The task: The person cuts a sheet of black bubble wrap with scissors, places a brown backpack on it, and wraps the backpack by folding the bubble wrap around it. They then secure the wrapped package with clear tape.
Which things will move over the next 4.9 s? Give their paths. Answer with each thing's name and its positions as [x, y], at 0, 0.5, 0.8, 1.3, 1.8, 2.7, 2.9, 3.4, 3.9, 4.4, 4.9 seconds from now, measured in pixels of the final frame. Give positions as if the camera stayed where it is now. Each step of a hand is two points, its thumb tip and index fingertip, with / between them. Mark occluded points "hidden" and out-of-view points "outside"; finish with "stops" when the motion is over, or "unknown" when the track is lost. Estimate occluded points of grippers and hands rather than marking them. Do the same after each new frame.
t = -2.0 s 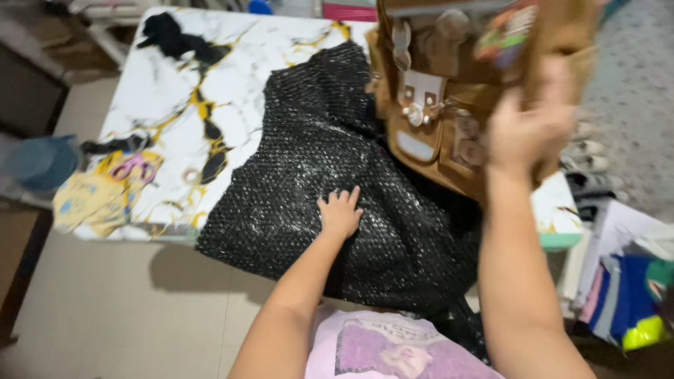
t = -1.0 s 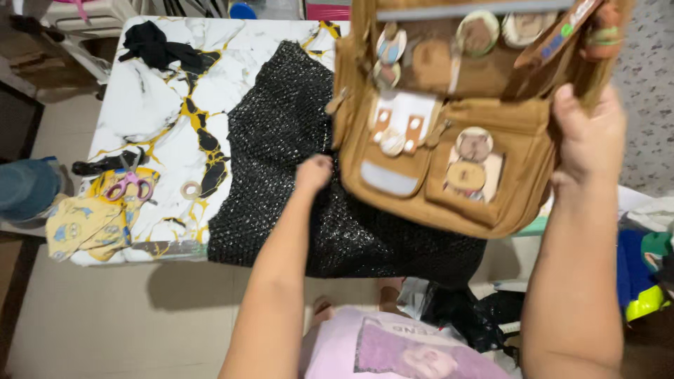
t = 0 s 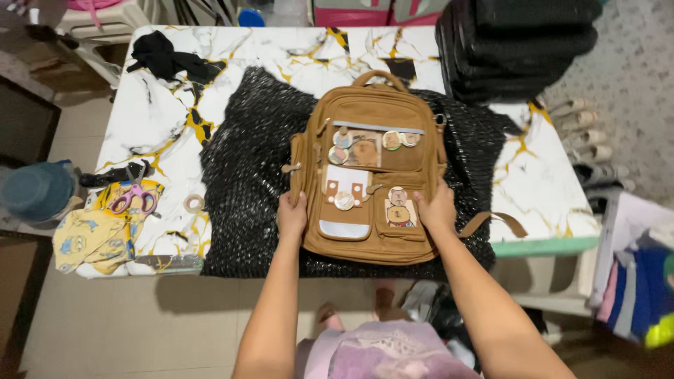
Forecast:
brown backpack: [371, 172] [370, 137] [360, 136] [325, 142] [337, 209] [377, 178] [369, 149] [348, 31] [348, 31] [334, 79] [323, 140]
black bubble wrap sheet: [348, 179] [348, 179] [348, 179] [326, 179] [349, 181] [349, 170] [349, 170] [325, 153] [326, 122] [325, 145] [342, 159]
left hand: [304, 193]/[294, 193] [302, 178]/[274, 173] [314, 213]/[296, 202] [308, 232]/[301, 211] [277, 221]/[275, 213] [361, 191]/[350, 171] [342, 128]/[338, 119] [311, 91]/[312, 70] [280, 20]/[270, 9] [282, 161]/[271, 159] [284, 204]/[283, 198]
right hand: [415, 194]/[441, 177] [416, 166]/[441, 147] [370, 225]/[359, 192] [434, 154]/[415, 132] [377, 259]/[365, 237] [429, 185]/[447, 173] [397, 131]/[400, 118] [361, 75]/[368, 50] [382, 29]/[391, 14] [403, 144]/[423, 127] [338, 229]/[337, 185]

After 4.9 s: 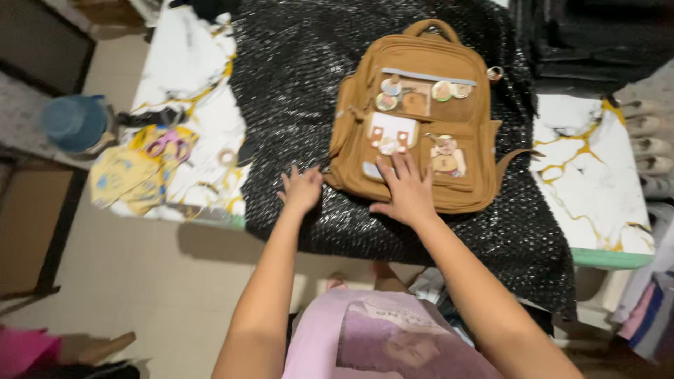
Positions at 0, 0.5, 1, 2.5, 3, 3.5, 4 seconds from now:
brown backpack: [418, 121] [422, 137] [430, 136] [415, 121] [401, 120] [390, 115] [393, 112]
left hand: [319, 172]/[317, 165] [320, 206]/[314, 181] [314, 202]/[306, 181] [487, 164]/[503, 150] [408, 184]/[404, 165] [379, 181]/[369, 162] [363, 179]/[340, 151]
right hand: [376, 209]/[382, 161] [399, 190]/[378, 169] [435, 186]/[444, 171] [509, 137]/[495, 140] [434, 173]/[458, 145] [445, 169]/[472, 152] [455, 180]/[479, 167]

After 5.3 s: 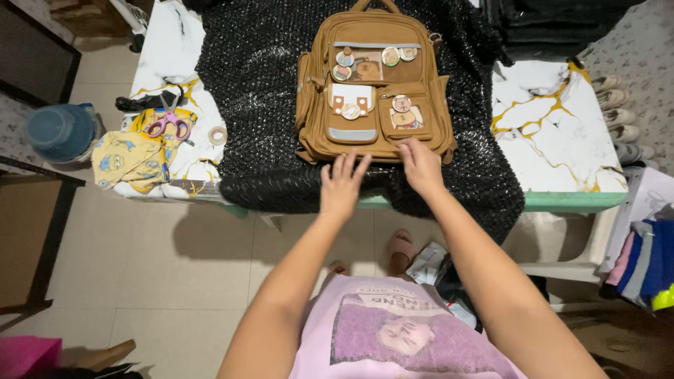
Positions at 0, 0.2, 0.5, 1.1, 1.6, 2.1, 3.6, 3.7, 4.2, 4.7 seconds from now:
black bubble wrap sheet: [353, 105] [354, 97] [358, 101] [359, 76] [347, 77] [348, 80] [346, 83] stops
left hand: [360, 186]/[371, 153] [349, 147]/[357, 125] [364, 167]/[364, 133] [310, 90]/[307, 84] [376, 92]/[371, 88] [384, 85]/[382, 73] [419, 46]/[419, 50] [400, 33]/[403, 41] [390, 31]/[382, 33] [402, 106]/[395, 108]
right hand: [400, 144]/[401, 142] [373, 187]/[391, 148] [449, 153]/[447, 136] [460, 85]/[457, 85] [418, 66]/[425, 56] [398, 62]/[401, 47] outside [448, 8]/[443, 4] [400, 66]/[400, 72] [404, 54]/[415, 39]

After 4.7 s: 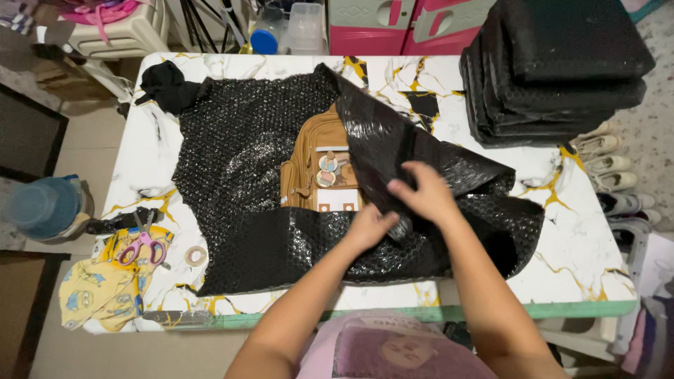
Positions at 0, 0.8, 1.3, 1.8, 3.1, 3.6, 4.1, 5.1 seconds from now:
brown backpack: [322, 172] [322, 172] [322, 172] [322, 172] [322, 172] [322, 172] [322, 172] [351, 201]
black bubble wrap sheet: [337, 189] [334, 188] [330, 186] [326, 182] [363, 190] [379, 195] [377, 211] [398, 231]
left hand: [394, 217]/[387, 214] [368, 199]/[367, 191] [335, 227]/[327, 213] [328, 205]/[324, 201] [460, 226]/[452, 211] [464, 327]/[466, 311] [504, 280]/[492, 256] [430, 248]/[428, 240]
right hand: [392, 183]/[403, 164] [400, 167]/[399, 164] [368, 215]/[365, 187] [358, 236]/[348, 205] [540, 245]/[599, 238] [542, 311]/[526, 304] [523, 248]/[498, 249] [455, 242]/[455, 228]

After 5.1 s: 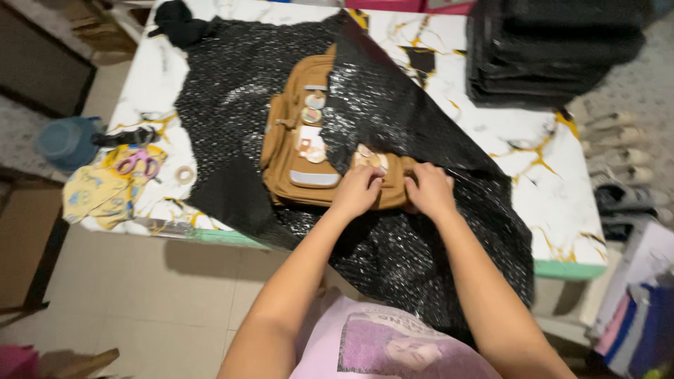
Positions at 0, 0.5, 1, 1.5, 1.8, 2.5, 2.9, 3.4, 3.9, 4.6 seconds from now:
brown backpack: [321, 142] [330, 144] [352, 136] [353, 130] [346, 136] [346, 127] [366, 85] [369, 119] [344, 122] [322, 134]
black bubble wrap sheet: [353, 163] [340, 150] [353, 148] [359, 156] [359, 156] [356, 173] [347, 186] [325, 183] [327, 168] [201, 154]
left hand: [380, 181]/[380, 175] [343, 178]/[341, 171] [323, 179]/[306, 159] [321, 184]/[295, 159] [306, 189]/[276, 163] [289, 217]/[278, 203] [285, 211]/[271, 201] [272, 175]/[267, 159] [305, 226]/[301, 213] [249, 167]/[240, 151]
right hand: [408, 183]/[411, 171] [356, 142]/[370, 100] [357, 140]/[387, 103] [376, 173]/[389, 149] [382, 174]/[411, 151] [398, 144]/[390, 145] [346, 141]/[332, 141] [337, 184]/[355, 188] [351, 171]/[381, 145] [331, 166]/[354, 150]

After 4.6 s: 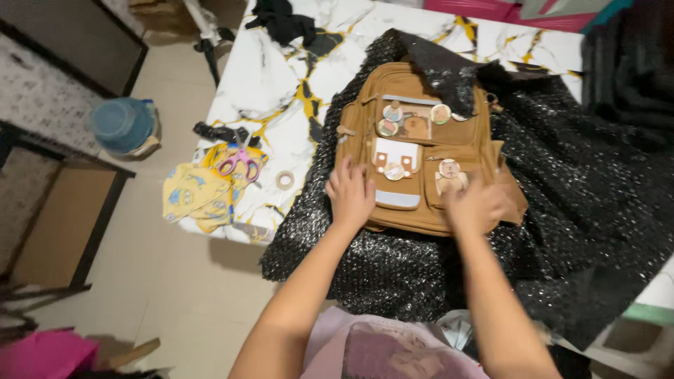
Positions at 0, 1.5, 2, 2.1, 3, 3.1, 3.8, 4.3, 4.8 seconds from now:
brown backpack: [417, 147] [399, 160] [401, 173] [401, 173] [397, 171] [403, 168] [374, 171] [379, 157] [379, 157]
black bubble wrap sheet: [463, 189] [463, 189] [502, 171] [498, 165] [471, 195] [471, 195] [471, 195] [467, 195] [438, 179]
left hand: [372, 183]/[363, 165] [410, 165]/[411, 145] [447, 117]/[457, 96] [445, 96]/[459, 78] [350, 135]/[329, 124] [354, 148]/[329, 131] [329, 186]/[301, 157] [483, 137]/[491, 107] [509, 87]/[521, 81]
right hand: [447, 187]/[472, 172] [427, 214]/[444, 193] [459, 121]/[483, 96] [465, 108]/[495, 84] [432, 187]/[462, 168] [424, 202]/[458, 184] [424, 223]/[437, 200] [488, 158]/[500, 143] [537, 120]/[550, 101]

